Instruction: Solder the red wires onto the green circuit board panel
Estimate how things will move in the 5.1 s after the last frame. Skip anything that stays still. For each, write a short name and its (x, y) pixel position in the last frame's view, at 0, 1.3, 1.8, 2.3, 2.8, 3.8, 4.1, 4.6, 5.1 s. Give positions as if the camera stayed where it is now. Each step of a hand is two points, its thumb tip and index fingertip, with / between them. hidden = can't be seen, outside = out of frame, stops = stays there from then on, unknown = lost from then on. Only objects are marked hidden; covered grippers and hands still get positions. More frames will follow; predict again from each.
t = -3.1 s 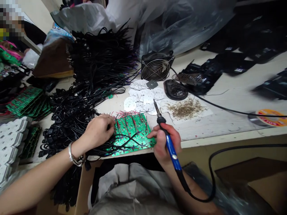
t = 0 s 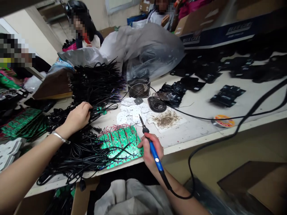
blue soldering iron: (152, 148) (151, 142) (150, 141) (150, 144) (151, 146) (138, 151) (151, 147) (157, 157) (164, 157)
bunch of black cables: (87, 112) hidden (79, 98) (76, 117) (76, 130) stops
black cable with plug: hidden hidden hidden hidden (92, 139) (100, 141) (95, 134) (96, 133) (99, 133)
right hand: (145, 139)/(144, 135) (147, 138)/(143, 134) (146, 138)/(143, 134) (144, 139)/(142, 135) (144, 139)/(143, 135) (126, 148)/(124, 147) (140, 140)/(136, 138) (143, 146)/(142, 146) (151, 146)/(149, 143)

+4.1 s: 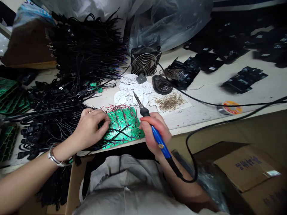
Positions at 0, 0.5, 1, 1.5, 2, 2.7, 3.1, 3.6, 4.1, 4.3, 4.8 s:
blue soldering iron: (155, 131) (159, 142) (167, 141) (167, 142) (168, 143) (151, 141) (148, 140) (146, 139) (143, 141) (145, 141) (151, 141)
left hand: (109, 120)/(107, 125) (112, 119)/(111, 122) (116, 122)/(114, 125) (112, 120)/(110, 123) (115, 122)/(113, 126) (111, 119)/(109, 122) stops
right hand: (142, 124)/(137, 121) (145, 130)/(143, 129) (153, 129)/(151, 126) (152, 130)/(150, 127) (153, 131)/(150, 127) (138, 129)/(135, 132) (136, 127)/(134, 131) (133, 126)/(131, 130) (131, 128)/(130, 131) (134, 127)/(131, 130) (138, 127)/(136, 129)

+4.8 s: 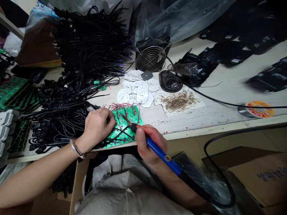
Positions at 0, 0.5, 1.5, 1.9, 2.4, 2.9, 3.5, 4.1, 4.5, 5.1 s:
blue soldering iron: (152, 145) (153, 144) (154, 144) (150, 145) (146, 145) (162, 136) (155, 132) stops
black cable with plug: hidden hidden hidden hidden hidden hidden hidden hidden (76, 97) (83, 106)
left hand: (112, 117)/(111, 121) (111, 117)/(110, 121) (112, 118)/(113, 120) (112, 119)/(113, 122) (112, 119)/(112, 122) (113, 119)/(112, 122) (112, 120)/(113, 122) (113, 120)/(113, 122) (96, 95)/(97, 95) (112, 101)/(112, 104)
right hand: (139, 128)/(136, 131) (139, 129)/(137, 130) (140, 129)/(137, 130) (136, 130)/(133, 133) (133, 130)/(132, 134) (148, 122)/(148, 119) (145, 121)/(145, 116) (144, 120)/(145, 116) (144, 121)/(145, 117) (143, 123)/(144, 117)

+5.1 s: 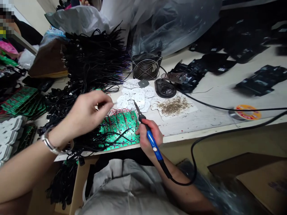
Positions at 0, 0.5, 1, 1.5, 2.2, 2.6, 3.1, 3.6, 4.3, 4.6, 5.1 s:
blue soldering iron: (150, 136) (154, 140) (155, 145) (153, 145) (160, 146) (160, 146) (157, 142) (150, 141) (156, 136) (159, 135) (160, 136)
black cable with plug: (87, 110) (95, 120) (96, 118) (96, 118) (97, 118) (97, 119) (96, 119) (96, 119) (96, 120) (95, 121) (95, 123)
left hand: (112, 106)/(112, 109) (118, 120)/(119, 124) stops
right hand: (140, 126)/(141, 121) (145, 128)/(144, 125) (145, 131)/(141, 135) (142, 131)/(139, 136) (149, 131)/(145, 132) (149, 131)/(145, 131) (146, 129)/(142, 131) (140, 127)/(137, 131) unknown

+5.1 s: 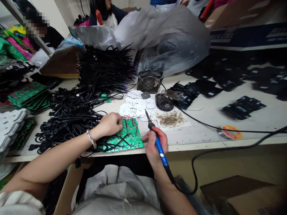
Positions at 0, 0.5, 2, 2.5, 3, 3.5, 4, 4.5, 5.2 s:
blue soldering iron: (158, 143) (157, 142) hidden hidden (144, 138) (144, 138) (147, 144) (145, 147) (159, 140)
black cable with plug: hidden hidden hidden hidden (82, 125) (96, 127) (98, 125) (100, 125) (104, 117)
left hand: (120, 125)/(120, 127) (119, 125)/(120, 127) (102, 79)/(107, 77) unknown

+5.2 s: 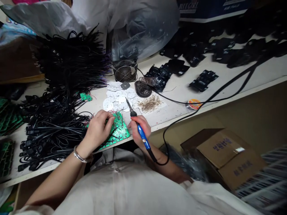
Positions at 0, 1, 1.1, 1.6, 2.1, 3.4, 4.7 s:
blue soldering iron: (140, 130) (141, 142) (140, 142) (142, 141) (147, 140) (142, 136) (140, 137)
right hand: (132, 123)/(130, 121) (131, 131)/(129, 132) (130, 131)/(129, 132) (133, 131)/(130, 131) (136, 130)/(134, 130) (132, 127)/(129, 128) (131, 127)/(128, 129)

